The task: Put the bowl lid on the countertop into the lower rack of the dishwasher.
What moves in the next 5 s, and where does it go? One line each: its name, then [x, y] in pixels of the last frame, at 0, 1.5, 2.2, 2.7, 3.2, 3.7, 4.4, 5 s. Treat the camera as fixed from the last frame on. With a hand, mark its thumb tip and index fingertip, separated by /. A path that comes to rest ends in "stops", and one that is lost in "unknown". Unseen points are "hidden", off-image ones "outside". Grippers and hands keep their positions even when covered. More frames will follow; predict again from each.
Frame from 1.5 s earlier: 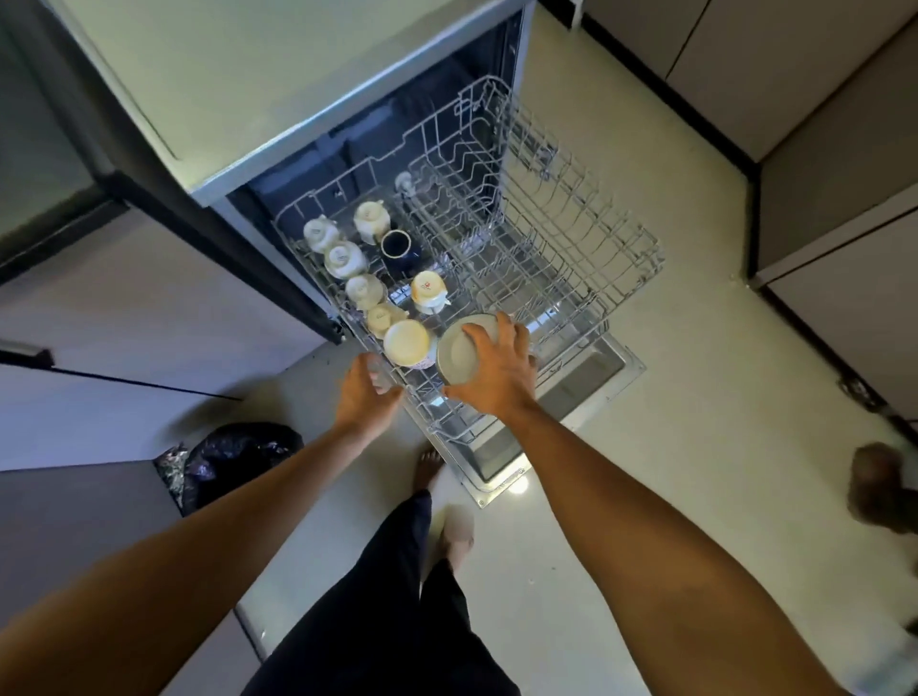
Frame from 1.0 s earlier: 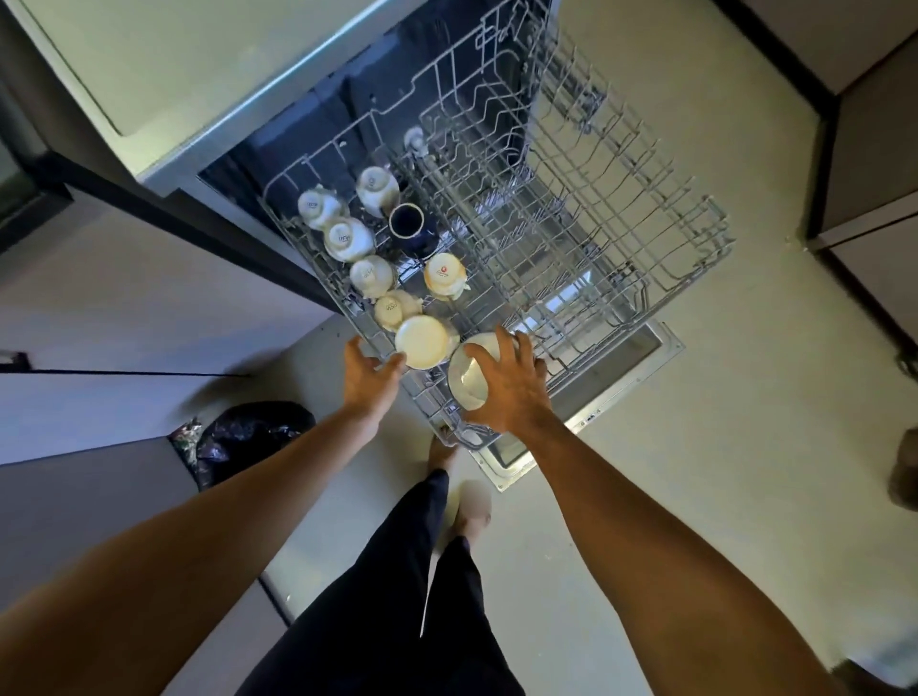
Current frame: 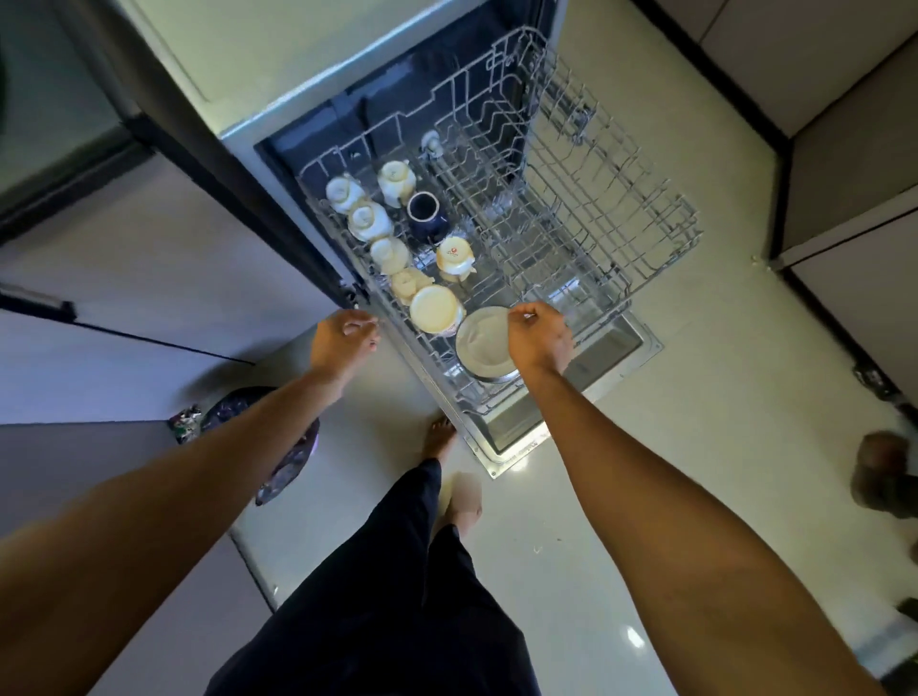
round steel bowl lid: hidden outside outside outside [360, 312] [517, 301] [544, 279] [551, 282]
left hand: [372, 325]/[377, 324] outside outside outside [293, 391]/[297, 388] [436, 333]/[437, 337] [463, 319]/[465, 319] [484, 329]/[485, 329]
right hand: [517, 312]/[512, 311] outside outside outside [339, 358]/[373, 288] [484, 321]/[527, 292] [511, 304]/[550, 278] [523, 317]/[554, 288]

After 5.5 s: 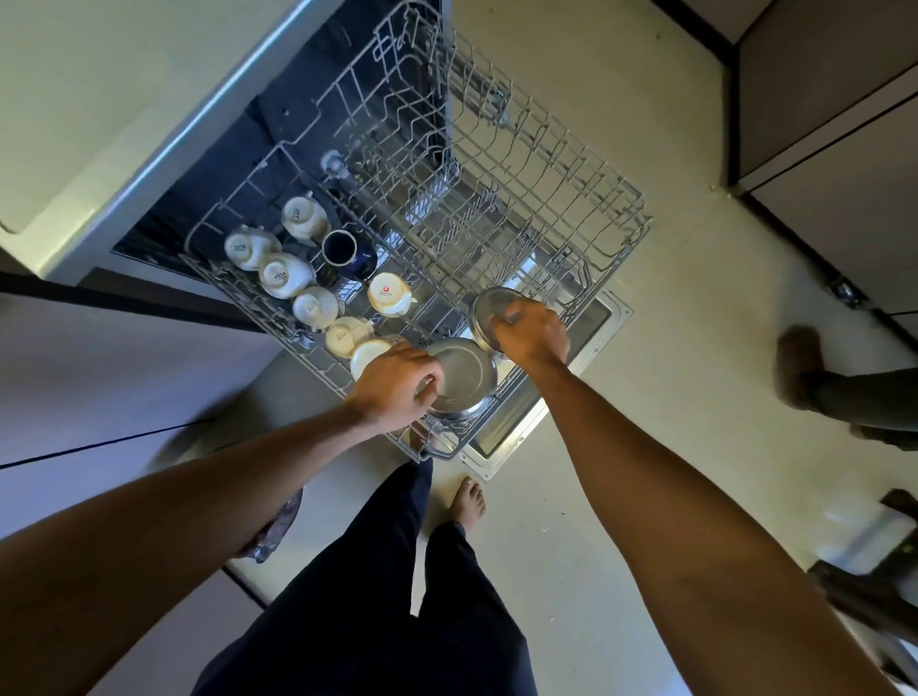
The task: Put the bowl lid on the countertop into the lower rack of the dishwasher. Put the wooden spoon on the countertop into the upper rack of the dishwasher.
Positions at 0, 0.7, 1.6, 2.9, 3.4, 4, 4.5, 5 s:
wooden spoon: outside outside outside outside outside [161, 334] [368, 94] outside
left hand: [432, 384]/[435, 385] [154, 544]/[162, 536] outside outside outside [163, 428]/[170, 422] [224, 118]/[224, 85] outside
right hand: [496, 315]/[505, 314] [279, 439]/[288, 427] outside outside outside [180, 337]/[110, 251] [371, 110]/[376, 21] [436, 18]/outside

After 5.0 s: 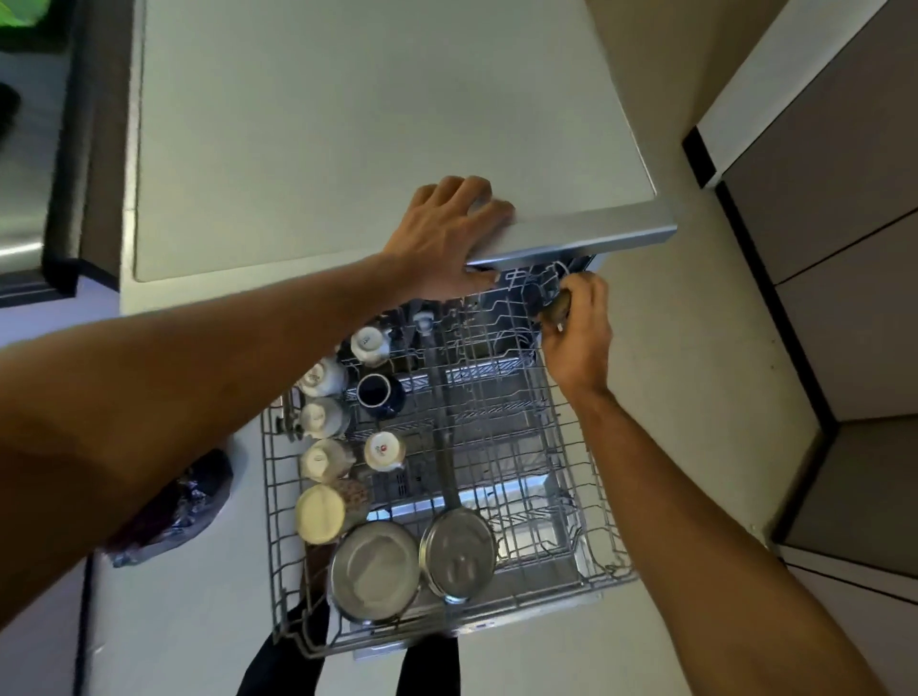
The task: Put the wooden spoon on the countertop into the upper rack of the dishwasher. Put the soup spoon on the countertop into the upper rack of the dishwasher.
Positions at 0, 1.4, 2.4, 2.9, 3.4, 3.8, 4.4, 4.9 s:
wooden spoon: [554, 309] [527, 323] [538, 319] stops
left hand: [497, 278]/[505, 206] [507, 270]/[506, 201] [167, 469]/[175, 451] outside outside outside outside outside
right hand: [552, 311]/[561, 285] [534, 327]/[529, 312] [317, 456]/[318, 472] outside outside outside outside unknown

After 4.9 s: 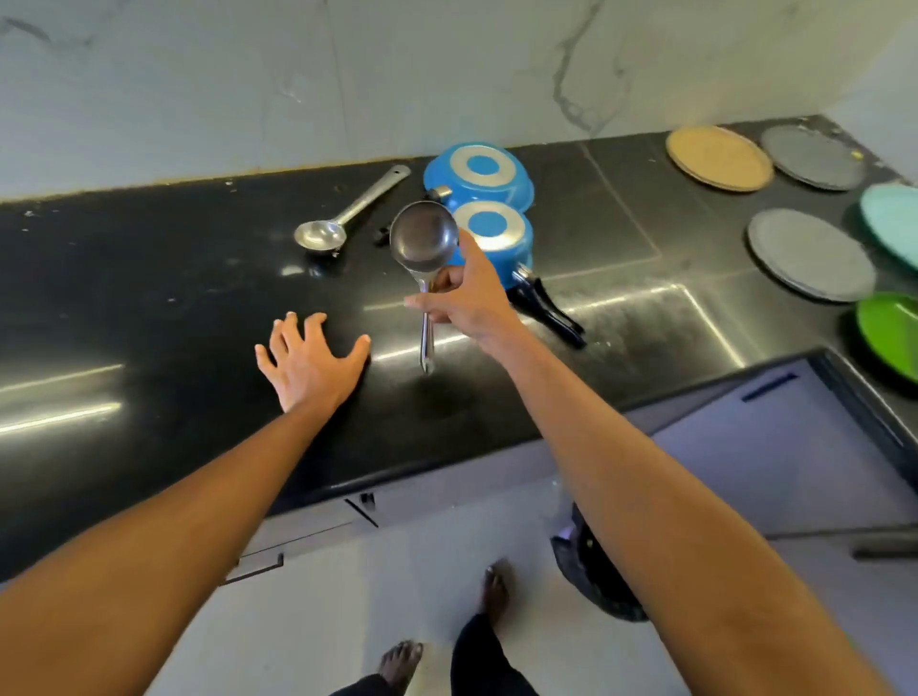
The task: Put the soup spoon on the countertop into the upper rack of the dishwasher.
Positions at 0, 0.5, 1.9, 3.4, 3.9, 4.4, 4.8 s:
short steel soup spoon: [426, 273] [555, 467] outside outside outside outside outside
left hand: [364, 340]/[320, 320] [457, 451]/[463, 435] outside outside outside outside outside
right hand: [409, 306]/[438, 239] [571, 466]/[590, 453] outside outside outside outside outside

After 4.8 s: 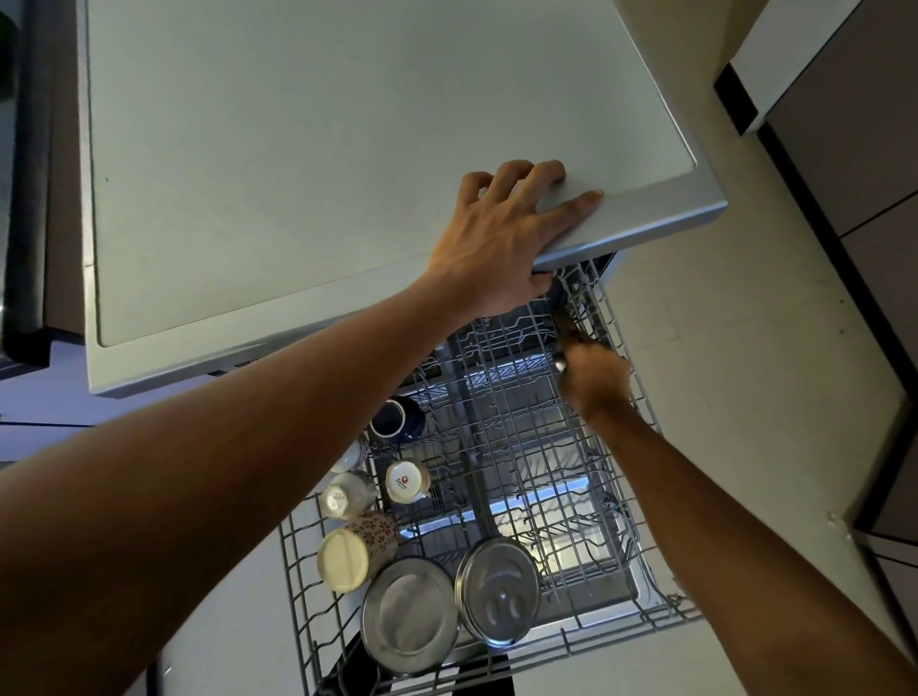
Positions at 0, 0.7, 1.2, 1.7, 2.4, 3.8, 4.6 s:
left hand: [548, 276]/[590, 185] [548, 275]/[590, 183] [549, 274]/[590, 185] [545, 277]/[587, 191] [275, 571]/[289, 567] outside outside
right hand: [568, 363]/[566, 359] [559, 341]/[556, 315] [566, 316]/[558, 304] [586, 333]/[581, 320] [465, 493]/[454, 495] outside outside

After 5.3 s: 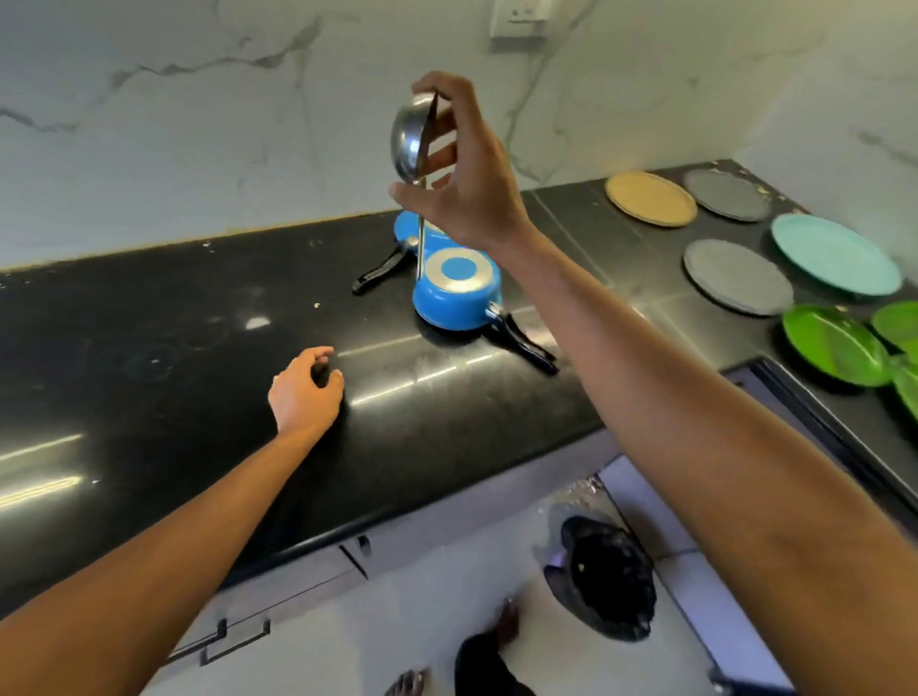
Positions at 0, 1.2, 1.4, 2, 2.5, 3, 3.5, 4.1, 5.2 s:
long steel soup spoon: [420, 179] outside outside hidden outside outside outside outside outside
left hand: [337, 373]/[331, 352] outside outside outside outside outside outside outside outside
right hand: [400, 194]/[422, 105] outside outside outside outside outside outside outside outside

